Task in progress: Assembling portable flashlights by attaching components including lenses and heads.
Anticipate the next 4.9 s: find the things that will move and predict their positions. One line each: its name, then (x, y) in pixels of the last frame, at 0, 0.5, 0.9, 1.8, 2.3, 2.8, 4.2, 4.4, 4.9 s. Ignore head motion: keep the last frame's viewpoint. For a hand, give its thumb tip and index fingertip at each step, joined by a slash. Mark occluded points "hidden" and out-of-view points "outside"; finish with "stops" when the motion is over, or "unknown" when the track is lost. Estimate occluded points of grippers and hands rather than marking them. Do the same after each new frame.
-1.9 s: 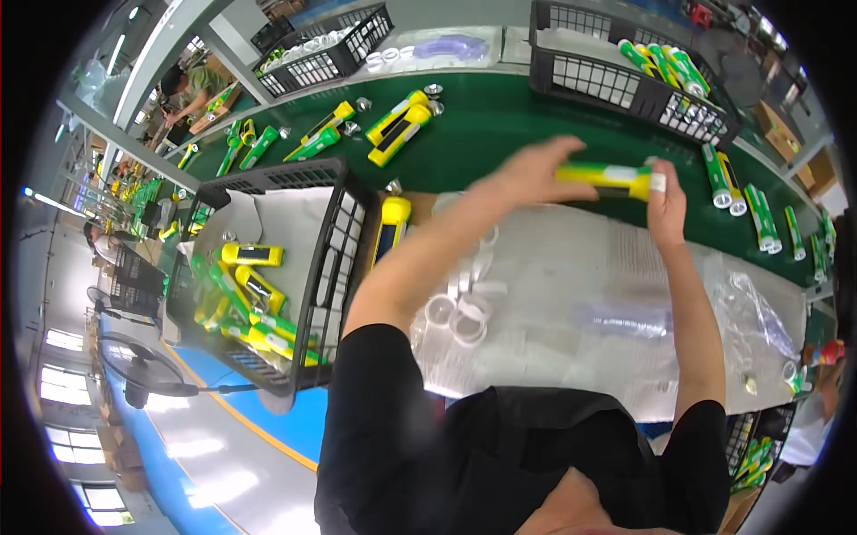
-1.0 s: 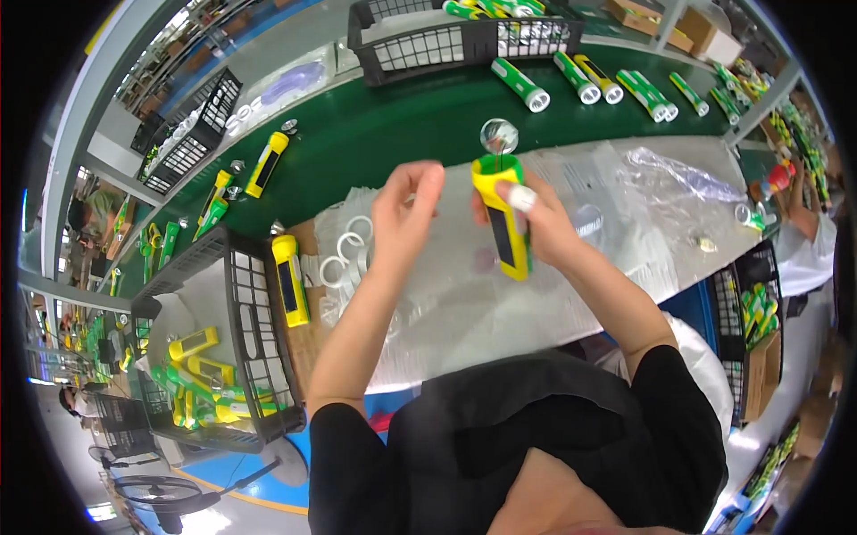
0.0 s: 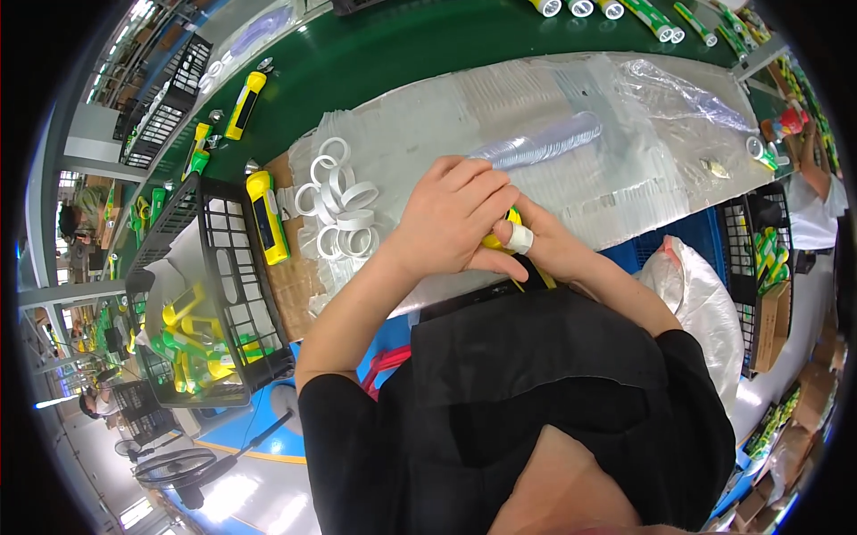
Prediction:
green and yellow flashlight: (520, 249) (536, 232) (516, 245) (509, 186) (523, 176) (524, 166) (536, 177) (540, 178) (535, 190)
white plastic head ring: hidden hidden hidden (337, 147) (372, 143) (498, 129) (552, 127) (562, 135) (597, 134)
clear round lens: hidden hidden (495, 200) (500, 161) (518, 148) (508, 140) (551, 127) (561, 135) hidden
left hand: (520, 280)/(514, 191) (475, 184)/(461, 142) (486, 215)/(496, 176) (360, 157)/(339, 138) (380, 155)/(368, 128) (500, 170)/(487, 136) (556, 169)/(547, 138) (555, 170)/(551, 141) (568, 220)/(578, 155)
right hand: (489, 229)/(472, 200) (530, 179)/(499, 179) (497, 207)/(474, 196) (501, 170)/(486, 143) (516, 161)/(504, 131) (503, 152)/(495, 117) (552, 155)/(567, 117) (557, 166)/(566, 122) (598, 156)/(572, 104)

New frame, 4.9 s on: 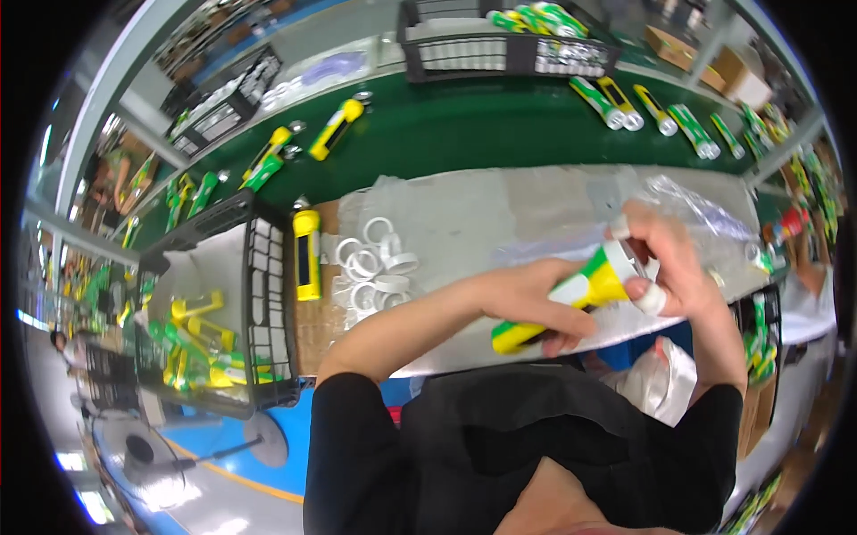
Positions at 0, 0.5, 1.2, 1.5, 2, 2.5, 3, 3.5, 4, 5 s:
green and yellow flashlight: (565, 297) (549, 86) (584, 107) stops
green and yellow flashlight: (336, 128) (340, 121) (544, 261) (538, 342) (532, 333) (535, 339) (529, 316) (549, 280) (566, 288) (568, 296)
white plastic head ring: (623, 261) (582, 103) (600, 122) stops
white plastic head ring: hidden hidden hidden hidden hidden hidden (374, 238) (440, 193) (550, 253) (588, 256)
clear round lens: hidden hidden hidden hidden hidden (521, 301) (547, 263) (544, 249) (544, 250) (584, 250)
left hand: (586, 323)/(601, 268) (374, 126)/(354, 95) (498, 226)/(494, 193) (511, 274)/(529, 276) (502, 288)/(505, 251) (503, 304)/(518, 269) (457, 242)/(449, 220) (448, 222)/(440, 206) (532, 285)/(541, 253) (577, 276)/(580, 250)
right hand: (621, 279)/(609, 233) (568, 93)/(586, 93) (545, 217)/(515, 218) (516, 344)/(498, 312) (523, 297)/(509, 283) (519, 314)/(506, 290) (551, 280)/(523, 252) (534, 260)/(532, 228) (540, 266)/(549, 221) (582, 275)/(594, 237)

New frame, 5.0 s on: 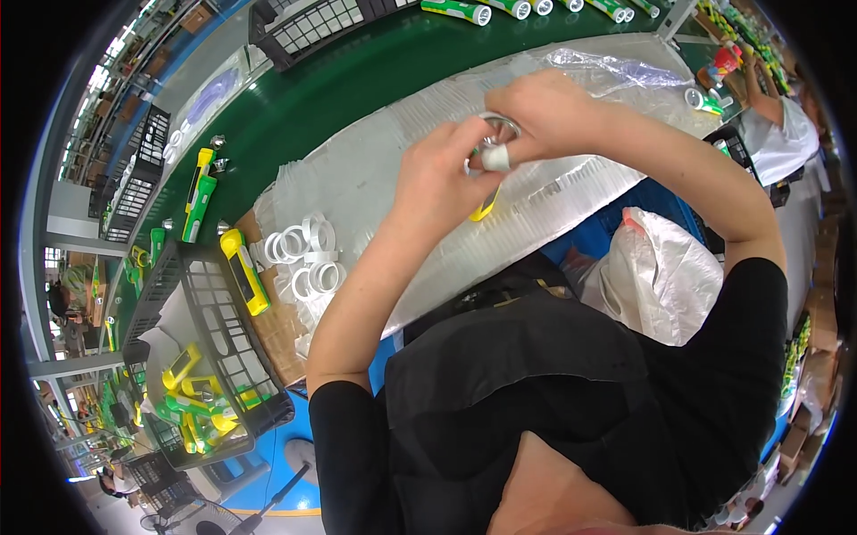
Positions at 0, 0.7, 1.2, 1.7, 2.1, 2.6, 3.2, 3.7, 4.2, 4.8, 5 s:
green and yellow flashlight: (487, 182) (486, 184) (486, 180) (470, 183) (393, 43) (447, 21) stops
green and yellow flashlight: (198, 209) (198, 209) (198, 209) (198, 209) (198, 209) (212, 139) (433, 239) (446, 251) (476, 239) (470, 249) (463, 261)
white plastic head ring: (495, 136) (493, 134) (500, 133) (507, 124) (429, 29) (478, 23) stops
left hand: (502, 166)/(489, 137) (506, 164)/(491, 138) (505, 164)/(496, 136) (498, 185)/(484, 129) (276, 126)/(244, 104) (238, 148)/(217, 136) (397, 141)/(408, 121) (387, 195)/(391, 172) (437, 204)/(417, 166) (437, 222)/(435, 185) (434, 230)/(446, 201)
right hand: (503, 161)/(502, 120) (506, 140)/(504, 102) (509, 141)/(508, 108) (484, 113)/(464, 86) (428, 24)/(430, 21) (386, 61)/(387, 50) (416, 202)/(400, 208) (416, 240)/(397, 219) (457, 205)/(440, 193) (451, 211)/(428, 204) (435, 232)/(415, 223)

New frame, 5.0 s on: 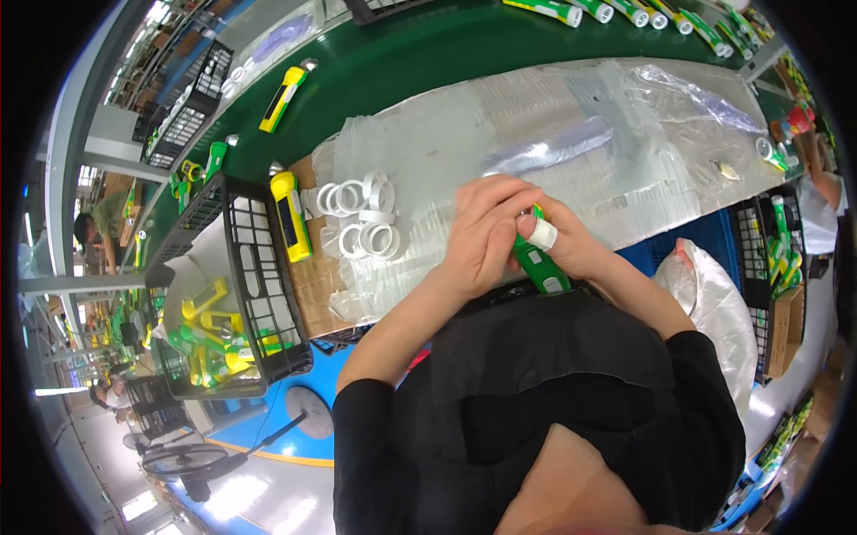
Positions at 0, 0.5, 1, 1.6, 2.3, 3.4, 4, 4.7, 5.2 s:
green and yellow flashlight: (538, 257) (547, 193) (563, 168) (593, 179) (594, 188) (581, 189) (582, 194) (605, 188) (509, 68)
white plastic head ring: hidden (352, 193) (498, 119) (575, 132) (607, 148) (607, 139) (610, 147) (636, 159) (532, 47)
clear round lens: (534, 185) (552, 147) (552, 138) (571, 141) (593, 146) hidden hidden (627, 158) hidden
left hand: (514, 218)/(532, 191) (386, 183)/(367, 172) (495, 154)/(481, 136) (549, 172)/(545, 136) (594, 181)/(594, 145) (606, 179)/(610, 148) (603, 178)/(602, 143) (604, 195)/(610, 118) (514, 103)/(495, 71)
right hand: (515, 220)/(493, 204) (556, 150)/(526, 133) (549, 145)/(535, 119) (561, 155)/(551, 108) (610, 175)/(598, 141) (605, 160)/(630, 130) (608, 171)/(618, 133) (619, 160)/(616, 133) (530, 57)/(524, 48)

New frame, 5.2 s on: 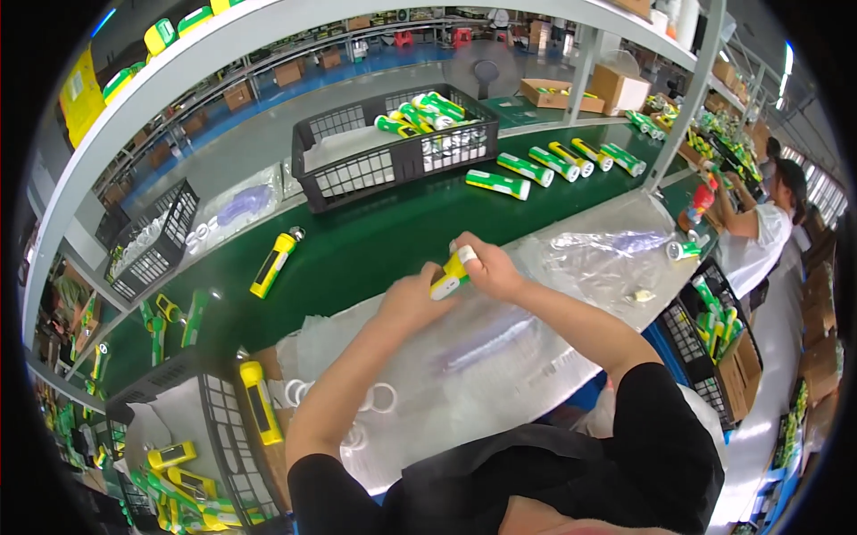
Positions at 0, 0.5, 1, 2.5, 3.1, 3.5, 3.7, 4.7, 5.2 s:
green and yellow flashlight: (447, 278) (446, 193) (475, 200) stops
green and yellow flashlight: (273, 263) (282, 251) (412, 297) (492, 424) (461, 437) (468, 401) (475, 394) (484, 391) (487, 388)
white plastic head ring: (465, 255) (472, 208) (498, 216) stops
white plastic head ring: (361, 393) (361, 393) (361, 393) (361, 393) (361, 393) (375, 355) (429, 347) (444, 355) (455, 365)
clear round lens: hidden hidden hidden (444, 373) (455, 391) (465, 356) (462, 362) (468, 370) (457, 366)
left hand: (451, 300)/(433, 271) (286, 279)/(270, 259) (411, 312)/(393, 295) (453, 390)/(444, 356) (428, 405)/(428, 383) (387, 379)/(377, 369) (436, 374)/(427, 360) (452, 379)/(444, 360) (466, 397)/(459, 364)
right hand: (462, 257)/(457, 248) (466, 204)/(477, 191) (402, 261)/(402, 261) (485, 387)/(462, 377) (460, 396)/(438, 381) (467, 365)/(447, 341) (464, 375)/(445, 348) (464, 387)/(448, 354) (470, 389)/(451, 345)

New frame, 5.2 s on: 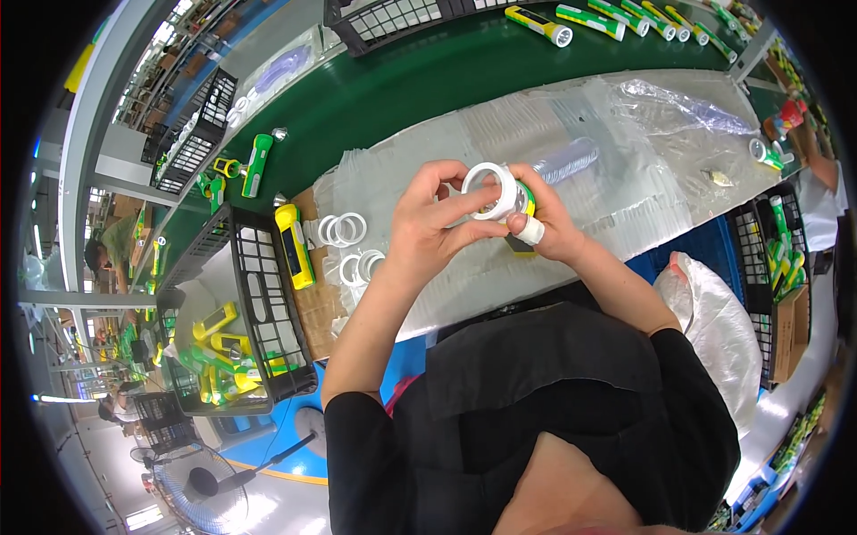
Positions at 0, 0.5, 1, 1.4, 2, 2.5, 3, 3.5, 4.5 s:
green and yellow flashlight: (516, 214) (538, 221) (546, 219) (542, 221) (542, 219) (542, 220) (540, 221) (547, 202) (531, 25)
green and yellow flashlight: (256, 165) (256, 165) (256, 165) (256, 165) (256, 165) (256, 165) (256, 165) (256, 165) (275, 125)
white plastic head ring: (489, 191) (547, 187) (563, 188) (565, 177) (559, 176) (562, 176) (554, 178) (570, 168) hidden
clear round lens: (494, 195) (547, 183) (564, 185) (563, 179) (561, 171) (565, 168) (568, 165) (572, 162) hidden
left hand: (500, 234)/(494, 192) (549, 230)/(542, 181) (564, 218)/(557, 182) (572, 211)/(561, 181) (571, 207)/(559, 175) (571, 209)/(559, 181) (569, 206)/(548, 176) (567, 223)/(540, 136) (299, 141)/(282, 140)
right hand: (505, 222)/(490, 173) (567, 213)/(551, 168) (583, 203)/(569, 169) (567, 198)/(581, 156) (567, 198)/(572, 152) (559, 191)/(587, 155) (548, 183)/(570, 156) (573, 184)/(573, 145) (530, 40)/(539, 21)

